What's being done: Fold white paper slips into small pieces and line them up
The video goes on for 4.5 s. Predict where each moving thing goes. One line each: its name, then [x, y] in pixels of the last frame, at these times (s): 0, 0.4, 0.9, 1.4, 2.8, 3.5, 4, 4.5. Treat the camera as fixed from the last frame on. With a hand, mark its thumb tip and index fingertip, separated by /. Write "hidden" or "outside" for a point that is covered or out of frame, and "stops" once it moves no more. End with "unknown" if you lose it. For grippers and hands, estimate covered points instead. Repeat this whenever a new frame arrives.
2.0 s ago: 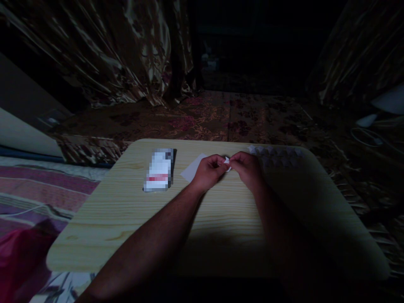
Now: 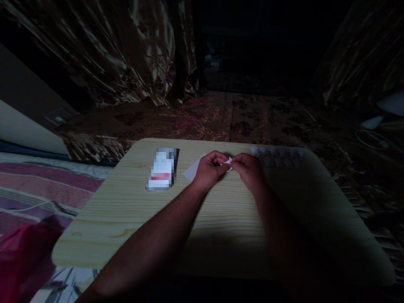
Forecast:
left hand: [233, 167]/[227, 161] [234, 168]/[227, 162] [233, 168]/[227, 162] [234, 169]/[228, 163] [234, 170]/[227, 163] [234, 169]/[229, 165] [232, 168]/[226, 162] [226, 161]/[226, 158]

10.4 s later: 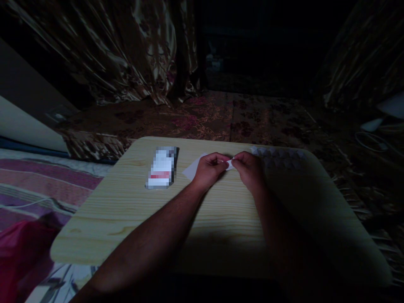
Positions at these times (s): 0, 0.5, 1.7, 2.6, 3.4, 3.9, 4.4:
small folded white paper piece: [230, 163] [229, 157] [235, 152] [314, 164] [321, 168] stops
left hand: [229, 164]/[229, 160] [226, 159]/[226, 155] [225, 161]/[226, 155] [242, 174]/[245, 167] [246, 174]/[247, 167] stops
right hand: [233, 160]/[233, 162] [235, 156]/[236, 156] [238, 161]/[239, 151] [313, 168]/[317, 163] [317, 170]/[320, 167] [318, 170]/[318, 168] [314, 171]/[316, 166]

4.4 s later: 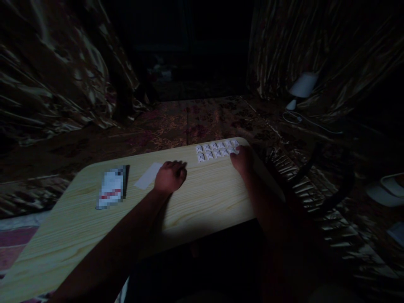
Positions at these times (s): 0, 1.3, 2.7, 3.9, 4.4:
small folded white paper piece: [235, 151] [217, 154] stops
flat white paper slip: [148, 175] [157, 169] [163, 167] [166, 164] [172, 164]
left hand: [184, 171]/[187, 166] [154, 175]/[146, 170] [152, 176]/[150, 166] [156, 173]/[152, 160] [164, 172]/[158, 160]
right hand: [234, 153]/[236, 149] [170, 169]/[169, 170] [168, 168]/[168, 169] [167, 166]/[168, 165] [165, 166]/[168, 163]

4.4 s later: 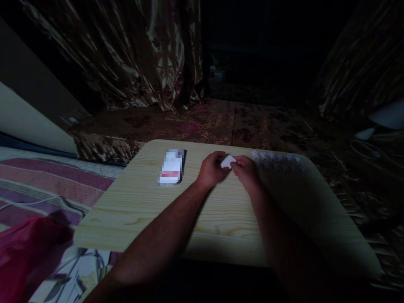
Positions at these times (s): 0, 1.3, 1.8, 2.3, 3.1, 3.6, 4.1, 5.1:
left hand: [229, 168]/[224, 154] [225, 157]/[221, 157] [226, 156]/[223, 159] [227, 158]/[224, 158] [224, 157]/[222, 157] [221, 155]/[220, 150] stops
right hand: [231, 163]/[231, 160] [233, 159]/[232, 163] [229, 161]/[229, 160] [229, 162]/[226, 162] [232, 161]/[229, 158] [239, 153]/[231, 159] [234, 158]/[229, 159] [231, 163]/[227, 157]

